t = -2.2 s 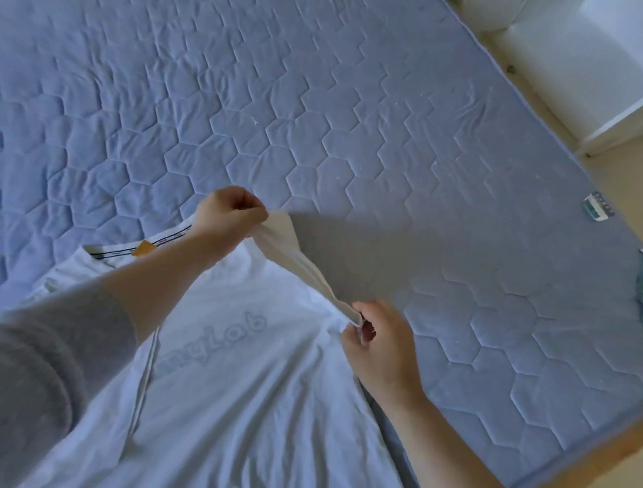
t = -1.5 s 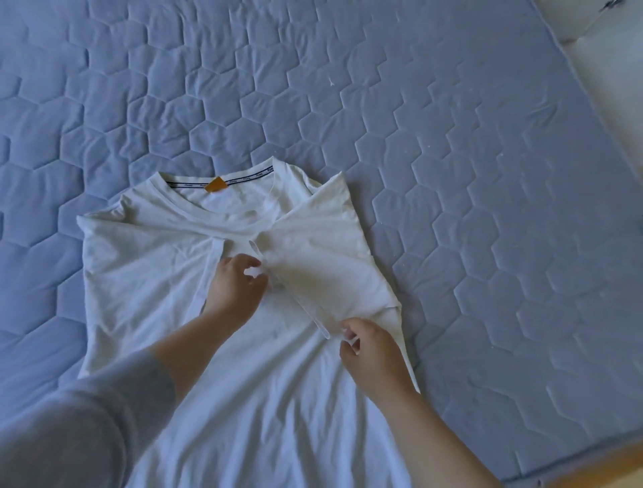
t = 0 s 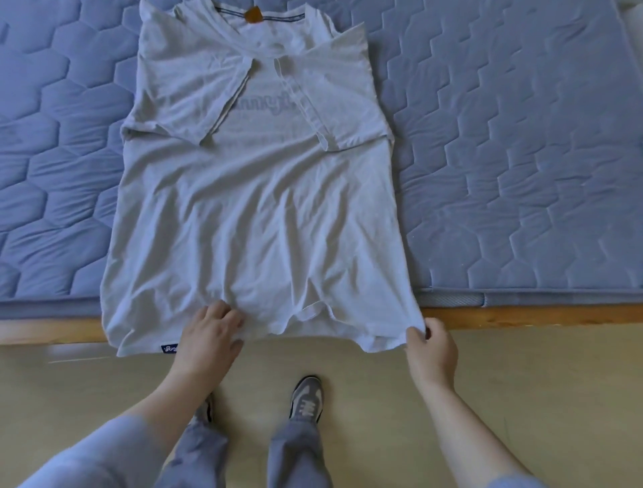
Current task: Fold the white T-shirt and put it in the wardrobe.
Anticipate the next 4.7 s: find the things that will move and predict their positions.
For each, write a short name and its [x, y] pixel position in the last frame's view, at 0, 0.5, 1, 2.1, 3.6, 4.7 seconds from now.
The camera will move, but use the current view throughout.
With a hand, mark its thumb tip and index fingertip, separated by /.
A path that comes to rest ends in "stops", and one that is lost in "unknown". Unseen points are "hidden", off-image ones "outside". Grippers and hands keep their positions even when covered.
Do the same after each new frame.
white T-shirt: [261, 181] [264, 180] [267, 185] [236, 165] [263, 131] [260, 109]
left hand: [238, 348]/[236, 329] [220, 364]/[224, 364] [142, 375]/[155, 340] [125, 195]/[125, 200] [202, 59]/[187, 18] [167, 0]/[153, 2]
right hand: [415, 335]/[414, 337] [373, 338]/[378, 309] [329, 365]/[323, 354] [302, 207]/[303, 220] [355, 51]/[354, 49] [373, 28]/[370, 31]

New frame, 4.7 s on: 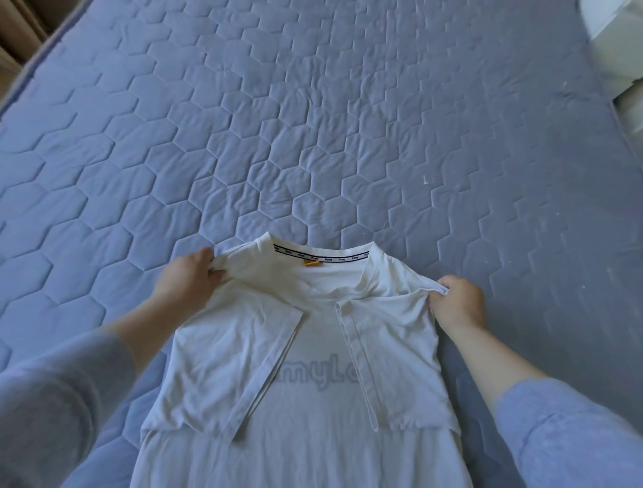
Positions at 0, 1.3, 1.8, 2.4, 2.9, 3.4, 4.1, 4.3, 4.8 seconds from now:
white T-shirt: [306, 382] outside outside outside outside outside outside [306, 452] [308, 416]
left hand: [222, 266]/[207, 272] [122, 457]/[128, 464] outside outside outside outside/[223, 474] [224, 364]/[222, 361] [233, 323]/[232, 320] [251, 308]/[244, 308]
right hand: [439, 295]/[435, 296] outside/[504, 486] outside outside outside outside/[385, 485] [403, 375]/[414, 381] [399, 335]/[409, 341] [386, 320]/[395, 324]

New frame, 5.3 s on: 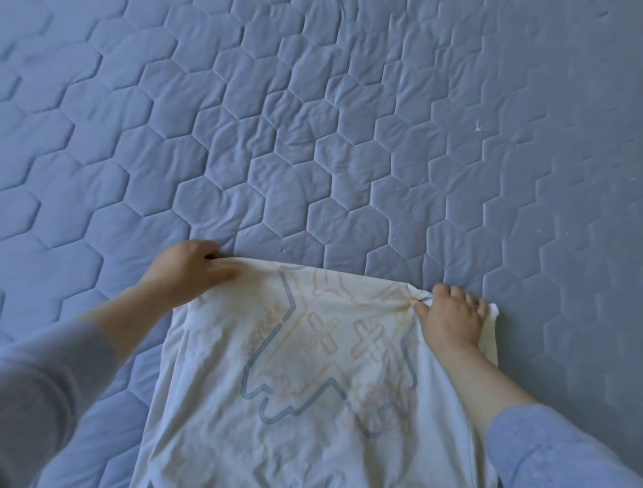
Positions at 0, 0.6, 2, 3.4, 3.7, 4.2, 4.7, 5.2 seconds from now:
white T-shirt: [316, 377] [311, 380] [321, 461] [310, 429] [303, 431] [293, 436] [339, 428] outside
left hand: [241, 266]/[221, 266] [187, 239]/[195, 234] [133, 355]/[136, 358] outside/[282, 477] [363, 474]/[376, 436] [394, 462]/[405, 401] [494, 450]/[481, 406] [514, 471]/[504, 464]
right hand: [415, 299]/[435, 297] [380, 301]/[390, 283] [516, 443]/[508, 426] outside/[505, 477] [502, 430]/[490, 441] [484, 441]/[475, 449] outside outside

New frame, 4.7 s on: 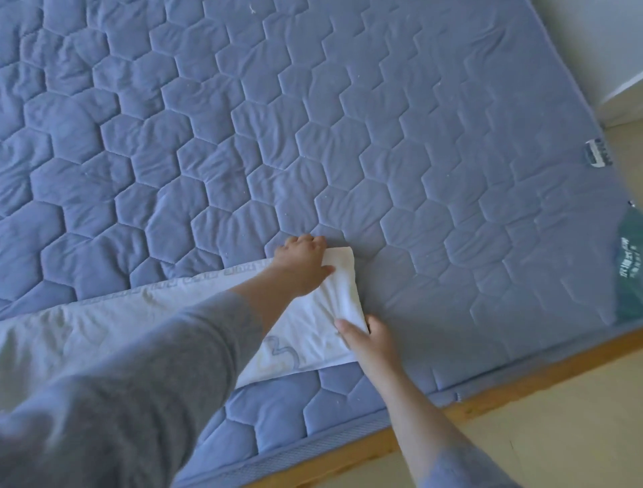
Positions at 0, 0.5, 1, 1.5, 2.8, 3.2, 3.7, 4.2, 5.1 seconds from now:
white T-shirt: [201, 307] [240, 341] [49, 405] outside [79, 367] [95, 364] [86, 367] outside hidden
left hand: [333, 264]/[321, 240] [313, 253]/[305, 252] [94, 260]/[104, 249] outside outside/[2, 401] outside [4, 349]/[15, 385] outside unknown
right hand: [337, 322]/[340, 323] [330, 352]/[338, 349] [117, 408]/[120, 399] outside [145, 362]/[162, 342] [165, 341]/[194, 344] [162, 337]/[172, 353] [70, 317]/[68, 363] unknown

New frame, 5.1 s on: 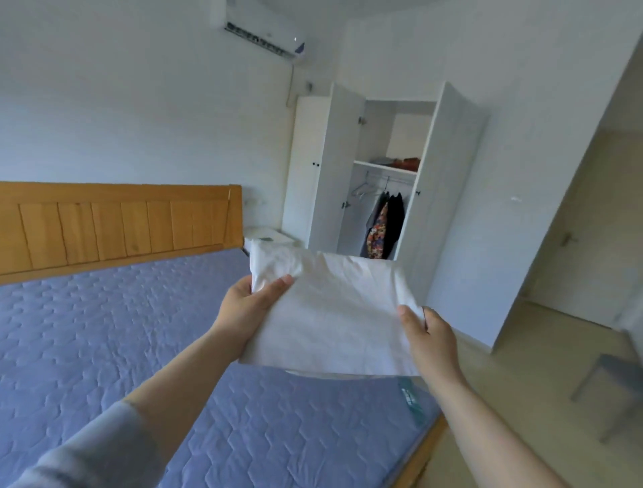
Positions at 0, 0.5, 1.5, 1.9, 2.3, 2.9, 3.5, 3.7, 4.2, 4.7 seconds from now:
white T-shirt: [332, 312] [575, 283] [611, 230] [609, 219] [587, 208] [565, 204] [503, 194] [478, 189] [435, 183] [405, 177]
left hand: [291, 279]/[286, 287] [522, 241]/[502, 245] [585, 206]/[574, 205] [591, 198]/[579, 196] [573, 192]/[564, 190] [557, 192]/[545, 191] [498, 186]/[489, 185] [475, 181]/[465, 180] [434, 176]/[423, 177] [405, 170]/[395, 170]
right hand: [403, 306]/[414, 334] outside outside outside [631, 205]/[624, 211] [595, 198]/[590, 207] [521, 187]/[519, 194] [494, 181]/[491, 188] [445, 175]/[446, 182] [412, 168]/[413, 174]

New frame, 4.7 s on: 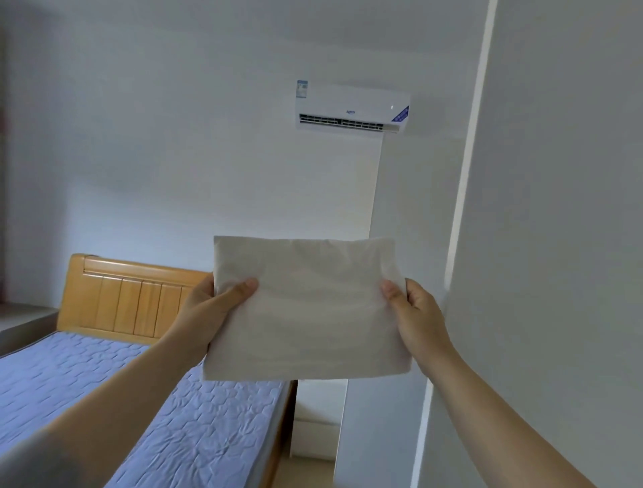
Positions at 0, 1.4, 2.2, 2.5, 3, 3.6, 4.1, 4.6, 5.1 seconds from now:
white T-shirt: [305, 309] [389, 263] [511, 260] [584, 255] outside outside outside outside outside
left hand: [254, 282]/[250, 277] [365, 247]/[366, 247] [492, 247]/[498, 245] [559, 240]/[565, 237] outside outside outside outside outside
right hand: [386, 281]/[388, 304] [431, 250]/[432, 264] [559, 243]/[561, 254] outside outside outside outside outside outside

